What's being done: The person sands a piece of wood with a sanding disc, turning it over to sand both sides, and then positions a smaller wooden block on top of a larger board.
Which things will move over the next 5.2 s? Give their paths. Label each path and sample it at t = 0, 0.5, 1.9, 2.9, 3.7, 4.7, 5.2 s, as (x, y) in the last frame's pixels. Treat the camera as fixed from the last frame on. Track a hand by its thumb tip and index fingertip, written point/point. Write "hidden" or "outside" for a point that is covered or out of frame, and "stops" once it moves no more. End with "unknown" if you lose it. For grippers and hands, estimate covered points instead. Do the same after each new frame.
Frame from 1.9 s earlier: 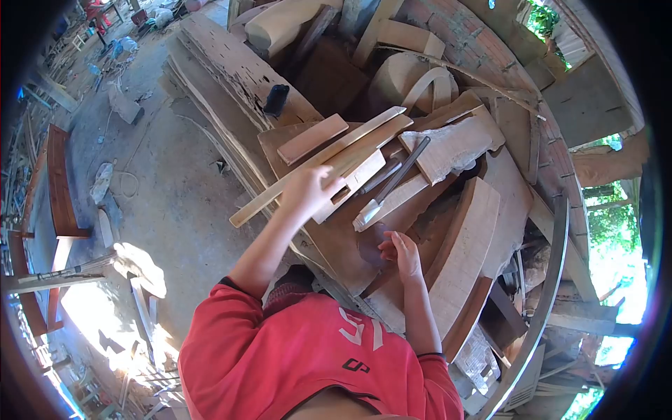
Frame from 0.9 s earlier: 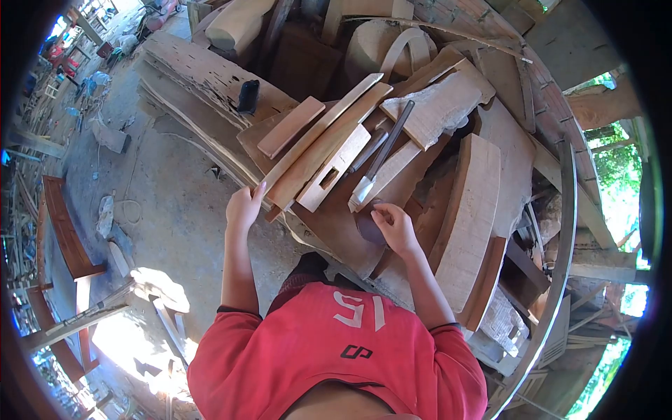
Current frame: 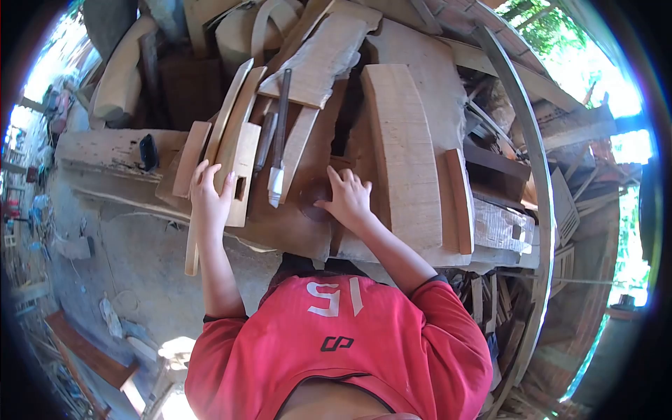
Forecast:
round green and brown sanding disc: (314, 198) (385, 178) (372, 166) (373, 169) (354, 175) (365, 173) (450, 135)
tapered light wooden slat: (237, 124) (237, 124) (237, 124) (223, 149) (221, 152) (195, 147) (328, 142)
left hand: (231, 174)/(217, 167) (289, 162)/(280, 153) (220, 254)/(199, 230) (210, 253)/(195, 232) (206, 250)/(192, 235) (145, 221)/(146, 216) (248, 211)/(238, 181)
right hand: (319, 205)/(331, 169) (400, 191)/(400, 186) (389, 181)/(380, 170) (387, 184)/(380, 174) (372, 189)/(363, 179) (383, 189)/(375, 177) (458, 153)/(456, 136)

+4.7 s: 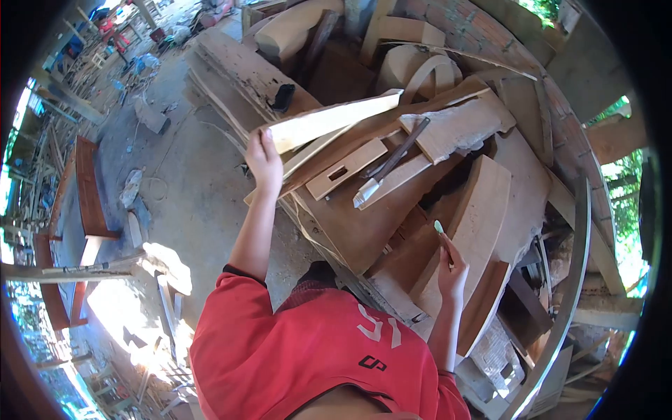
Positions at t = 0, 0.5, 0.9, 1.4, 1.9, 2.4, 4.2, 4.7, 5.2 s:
round green and brown sanding disc: (439, 228) (515, 236) (502, 214) (509, 225) (512, 229) (505, 231) (509, 224) (502, 220) (510, 237)
tapered light wooden slat: (331, 120) (437, 193) (445, 210) (449, 220) (460, 225) (470, 228) (468, 226) (459, 219) (452, 218)
left hand: (266, 131)/(267, 130) (368, 175)/(368, 157) (384, 198)/(388, 182) (398, 227)/(388, 203) (417, 257)/(406, 209) (427, 262)/(429, 219) (441, 230)/(455, 207) (427, 218)/(433, 187) (414, 219)/(417, 185)
right hand: (444, 249)/(444, 236) (513, 254)/(519, 240) (496, 228)/(498, 214) (505, 233)/(505, 224) (509, 239)/(510, 231) (507, 239)/(506, 236) (500, 240)/(504, 225) (491, 240)/(496, 223) (502, 250)/(506, 241)

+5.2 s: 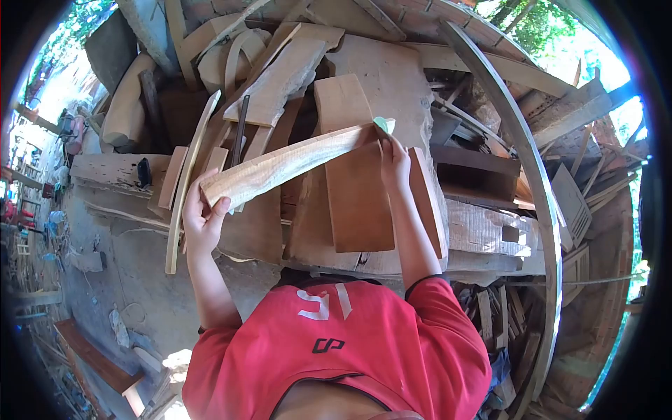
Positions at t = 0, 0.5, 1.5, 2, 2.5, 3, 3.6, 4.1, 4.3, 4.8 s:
round green and brown sanding disc: (382, 126) (386, 118) (347, 114) (359, 104) (333, 110) (332, 123) (340, 133) (329, 147) (358, 134) (363, 133)
tapered light wooden slat: (294, 161) (292, 168) (270, 161) (273, 161) (275, 156) (283, 157) (297, 157) (300, 165) (308, 164) (312, 171)
left hand: (228, 198)/(214, 170) (231, 205)/(217, 180) (200, 202)/(188, 179) (204, 202)/(192, 177) (197, 196)/(185, 170) (199, 203)/(192, 181) (197, 191)/(200, 194) (221, 196)/(216, 199) (229, 204)/(221, 200) (241, 218)/(224, 187)
right hand: (383, 144)/(381, 133) (381, 133)/(378, 126) (345, 126)/(339, 115) (359, 118)/(354, 113) (337, 129)/(332, 117) (340, 136)/(335, 128) (353, 144)/(347, 136) (344, 162)/(335, 151) (368, 152)/(363, 143) (370, 144)/(367, 138)

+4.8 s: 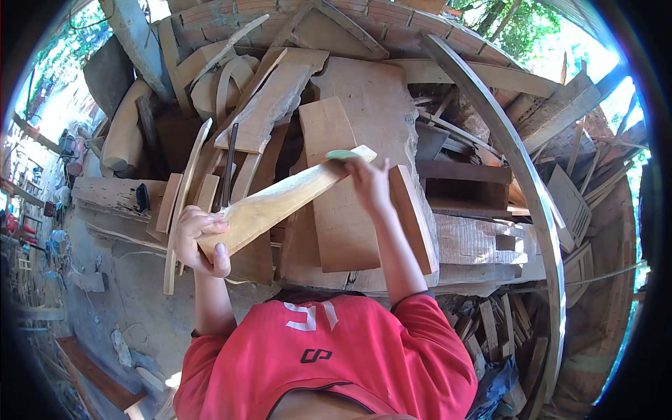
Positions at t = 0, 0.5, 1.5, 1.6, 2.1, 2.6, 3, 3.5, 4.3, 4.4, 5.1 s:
round green and brown sanding disc: (342, 155) (364, 152) (354, 146) (367, 145) (369, 150) (360, 152) (372, 148) (332, 158) (363, 157) (331, 171) (366, 150)
tapered light wooden slat: (284, 197) (277, 198) (273, 198) (270, 200) (276, 209) (278, 200) (283, 198) (283, 196) (280, 203) (282, 200) (270, 209)
left hand: (221, 242)/(206, 214) (215, 238)/(203, 219) (208, 223)/(202, 195) (209, 225)/(202, 196) (221, 243)/(219, 216) (214, 236)/(211, 207) (223, 231)/(222, 202) (223, 228)/(218, 203) (222, 235)/(218, 212) (220, 234)/(217, 212) (209, 245)/(203, 232)
right hand: (349, 166)/(347, 161) (366, 165)/(365, 161) (355, 165)/(351, 157) (363, 159)/(360, 152) (368, 164)/(363, 153) (367, 168)/(359, 162) (372, 163)/(368, 157) (346, 173)/(339, 165) (371, 171)/(366, 166) (348, 185)/(341, 177) (371, 165)/(369, 156)

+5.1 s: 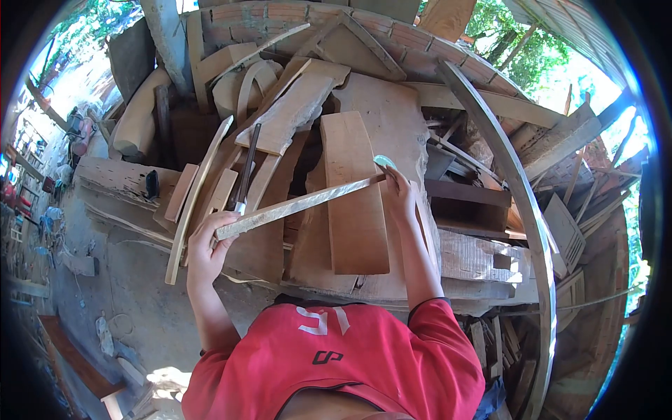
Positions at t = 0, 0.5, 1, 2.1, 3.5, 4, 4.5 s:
round green and brown sanding disc: (385, 163) (385, 171) (333, 189) (346, 186) (370, 180) (371, 172) (379, 172)
left hand: (235, 232)/(232, 218) (213, 220)/(215, 191) (212, 194)/(209, 170) (231, 202)/(225, 174) (231, 210)/(225, 180) stops
right hand: (389, 177)/(388, 168) (381, 184)/(382, 175) (334, 208)/(332, 191) (351, 203)/(348, 191) (371, 193)/(369, 187) (370, 184)/(370, 180) (376, 183)/(376, 176)

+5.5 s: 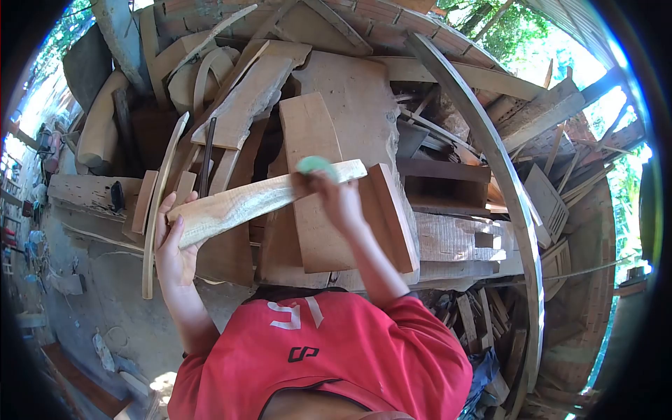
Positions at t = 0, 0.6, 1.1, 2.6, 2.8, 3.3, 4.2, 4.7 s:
round green and brown sanding disc: (317, 170) (293, 185) (284, 187) (304, 182) (362, 156) (356, 157) (360, 161) (359, 168)
tapered light wooden slat: (262, 197) (261, 199) (259, 201) (269, 210) (274, 213) (275, 208) (276, 213) (283, 220)
right hand: (318, 184)/(314, 174) (307, 199)/(299, 185) (299, 203)/(290, 189) (321, 196)/(309, 182) (363, 176)/(359, 164) (360, 173)/(353, 165) (362, 178)/(357, 168) (358, 187)/(356, 176)

